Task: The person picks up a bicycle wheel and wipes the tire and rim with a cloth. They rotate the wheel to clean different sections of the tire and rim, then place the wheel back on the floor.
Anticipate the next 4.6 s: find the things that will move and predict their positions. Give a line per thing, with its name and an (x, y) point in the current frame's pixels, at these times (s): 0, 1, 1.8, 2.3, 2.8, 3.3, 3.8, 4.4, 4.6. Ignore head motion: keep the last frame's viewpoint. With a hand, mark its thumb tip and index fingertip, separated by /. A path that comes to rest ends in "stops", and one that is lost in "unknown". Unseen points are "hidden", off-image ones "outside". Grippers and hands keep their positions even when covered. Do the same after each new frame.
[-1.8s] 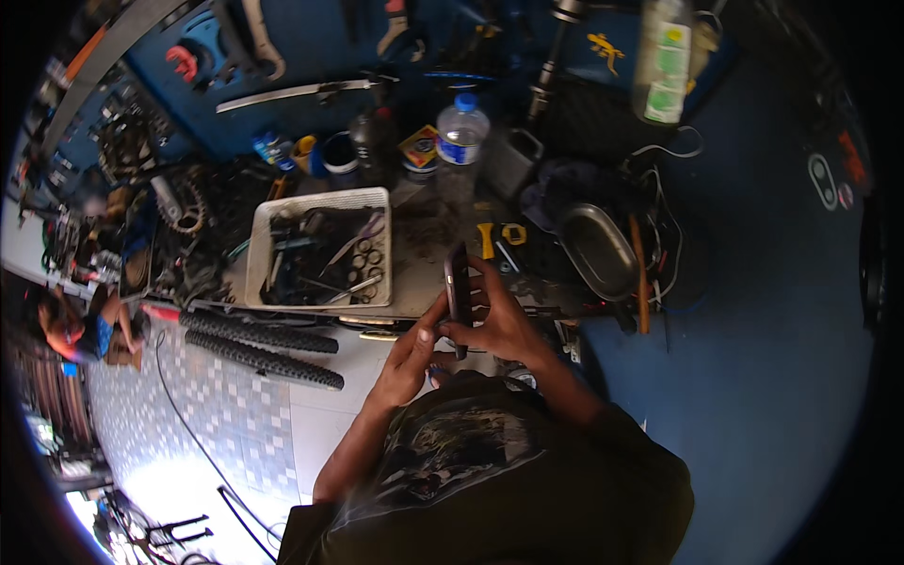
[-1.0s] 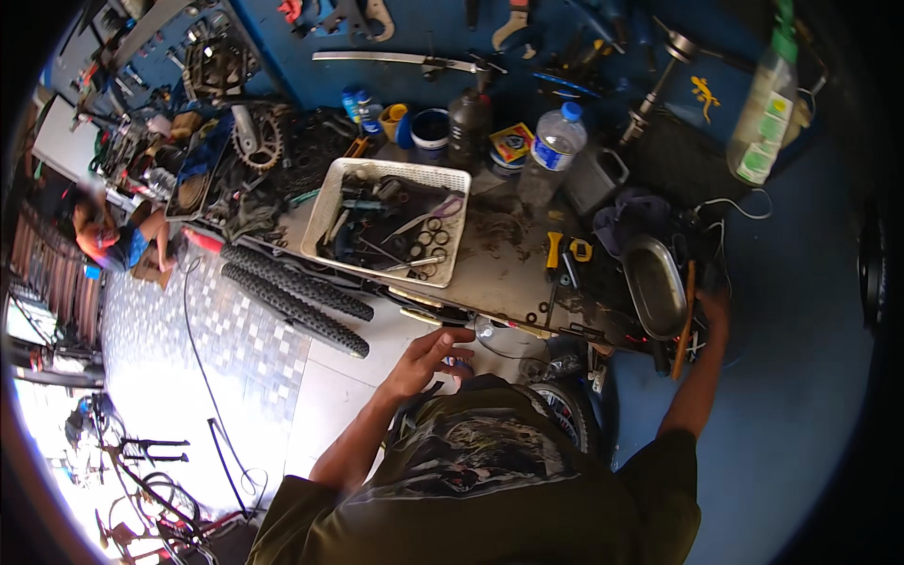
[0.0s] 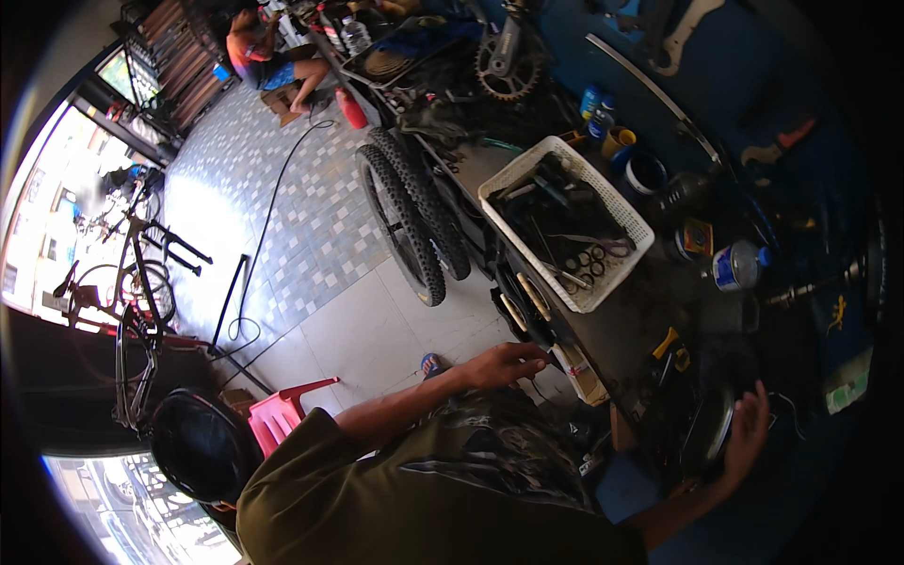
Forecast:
left hand: (542, 364)/(548, 361) (431, 333)/(436, 322) (455, 107)/(457, 94) (451, 61)/(445, 64) (447, 58)/(440, 54) (445, 79)/(435, 83) (424, 61)/(422, 63) (454, 36)/(446, 30) (451, 27)/(448, 21)
right hand: (742, 406)/(758, 385) (462, 315)/(460, 289) (481, 330)/(495, 311) (486, 329)/(500, 314) (527, 341)/(542, 333) (586, 341)/(594, 347) (541, 280)/(546, 275) (483, 308)/(496, 305) (482, 272)/(494, 270)

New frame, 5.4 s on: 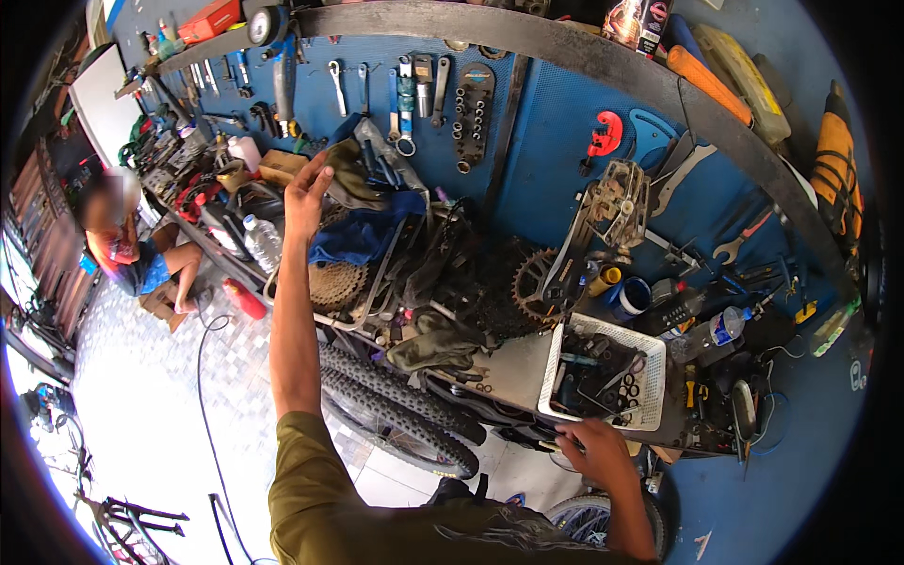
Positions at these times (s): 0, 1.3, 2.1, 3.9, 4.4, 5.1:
olive green cloth: (347, 174) (562, 516) (610, 549) (494, 541) (461, 541) (430, 495)
bicycle wheel with yellow Maxxis lettering: (395, 424) (394, 443) (413, 555) (305, 560) (296, 561) (297, 564)
left hand: (329, 167)/(327, 154) (410, 446)/(413, 434) outside/(324, 562) unknown
right hand: (560, 443)/(564, 430) (595, 517)/(601, 512) (601, 547)/(607, 539) (439, 525)/(424, 524) (405, 507)/(391, 494) (433, 501)/(402, 498)

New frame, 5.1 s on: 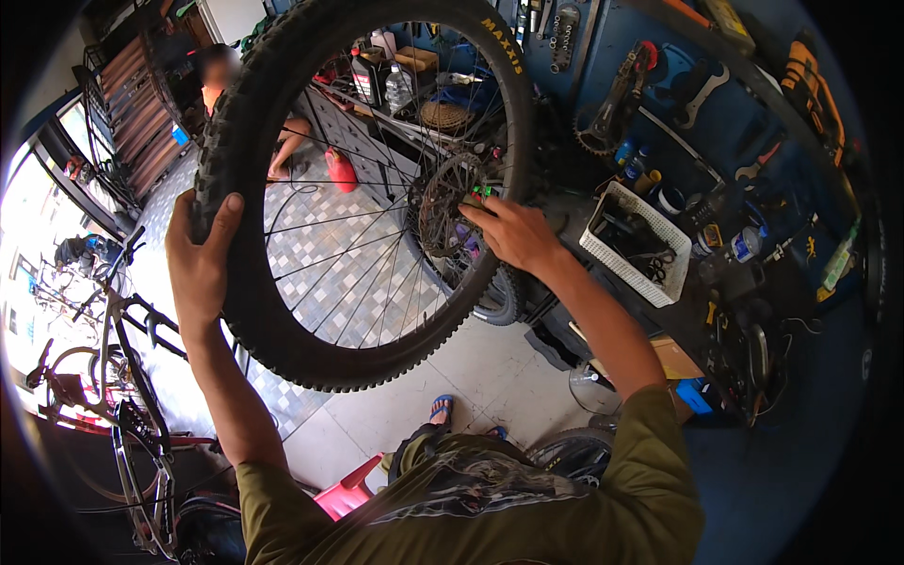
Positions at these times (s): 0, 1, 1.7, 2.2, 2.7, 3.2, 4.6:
olive green cloth: (487, 215) (470, 289) (502, 218) (472, 236) (504, 280) (479, 226) (529, 221)
left hand: (233, 195)/(219, 193) (238, 216)/(222, 204) (237, 216)/(222, 210) (237, 228)/(223, 221) (239, 223)/(222, 218) (239, 230)/(224, 225) (236, 228)/(222, 226)
right hand: (486, 230)/(466, 211) (483, 224)/(470, 223) (506, 237)/(483, 213) (466, 233)/(454, 227) (494, 246)/(484, 221) (478, 244)/(465, 223) (486, 234)/(461, 213)

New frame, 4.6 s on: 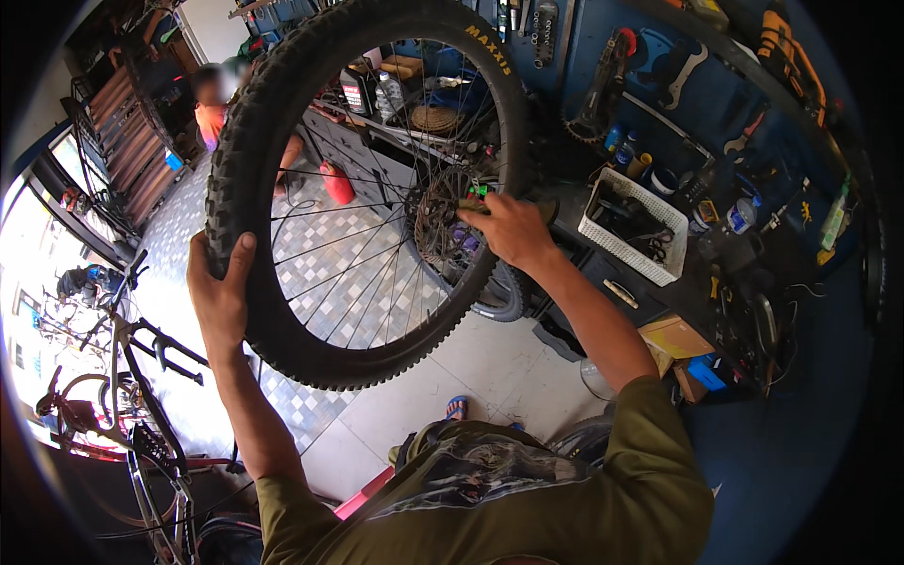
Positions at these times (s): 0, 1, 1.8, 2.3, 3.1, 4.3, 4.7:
olive green cloth: (528, 212) (537, 312) (613, 454) (588, 413) (562, 425) (498, 203) (468, 295)
bicycle wheel with yellow Maxxis lettering: (371, 195) (374, 181) (375, 358) (333, 367) (369, 320) (387, 188) (387, 190)
left hand: (247, 232)/(231, 232) (258, 239)/(224, 220) (386, 359)/(391, 342) (324, 373)/(290, 374) (328, 322)/(311, 286) (261, 256)/(225, 211) (259, 249)/(224, 212)
right hand: (488, 228)/(462, 209) (561, 287)/(556, 274) (606, 451)/(616, 443) (596, 413)/(603, 404) (568, 417)/(576, 409) (499, 227)/(480, 215) (473, 229)/(469, 223)

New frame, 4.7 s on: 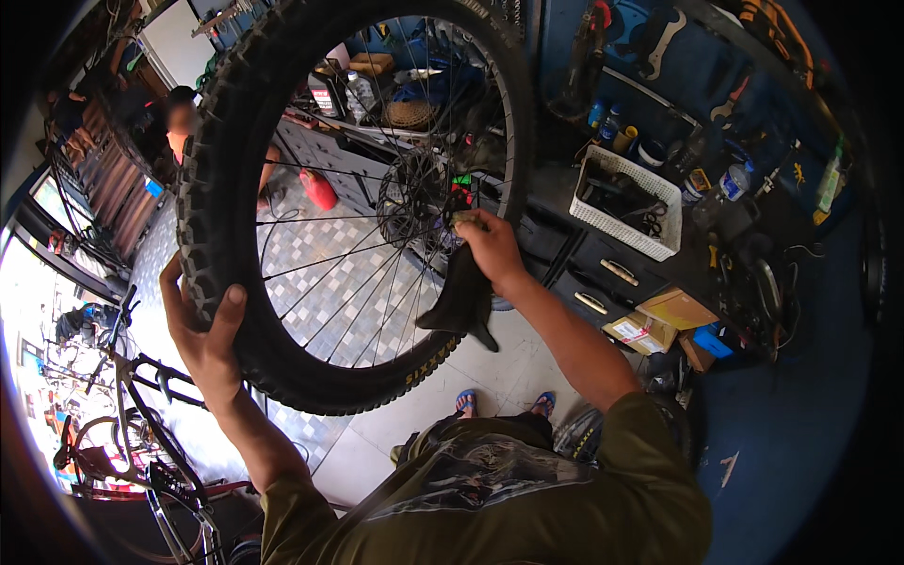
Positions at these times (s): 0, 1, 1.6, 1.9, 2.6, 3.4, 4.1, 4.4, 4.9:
olive green cloth: (462, 294) (481, 282) (466, 274) (469, 283) (503, 222) (472, 284) (458, 249) (452, 208) (445, 268)
left hand: (234, 285)/(195, 249) (244, 304)/(196, 265) (243, 306)/(197, 269) (238, 299)/(195, 268) (241, 287)/(198, 256) (236, 292)/(203, 267) (227, 294)/(205, 281) (227, 294)/(206, 280) (219, 295)/(201, 285)
right hand: (458, 225)/(453, 219) (464, 240)/(460, 222) (481, 218)/(470, 229) (462, 235)/(453, 227) (508, 243)/(495, 215) (472, 215)/(463, 209) (463, 254)/(441, 236) (462, 222)/(438, 207) (435, 258)/(441, 221)

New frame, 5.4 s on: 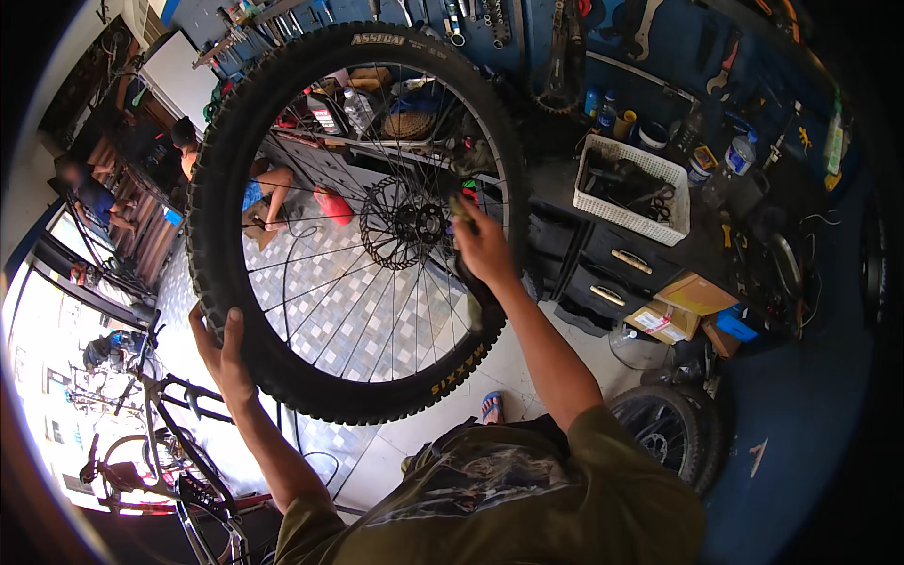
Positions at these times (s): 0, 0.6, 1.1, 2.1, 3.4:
olive green cloth: (466, 261) (495, 269) (495, 263) (608, 340) hidden
bicycle wheel with yellow Maxxis lettering: (360, 222) (360, 232) (360, 233) (353, 312) (393, 397)
bicycle wheel with black knobby tire: (470, 247) (470, 247) (470, 247) (470, 247) (435, 243)
left hand: (231, 308)/(215, 299) (232, 309)/(221, 304) (237, 311)/(224, 305) (293, 365)/(259, 322) (389, 427)/(376, 418)
right hand: (449, 226)/(452, 200) (429, 242)/(427, 206) (423, 239)/(426, 206) (607, 327)/(616, 308) (470, 259)/(480, 226)

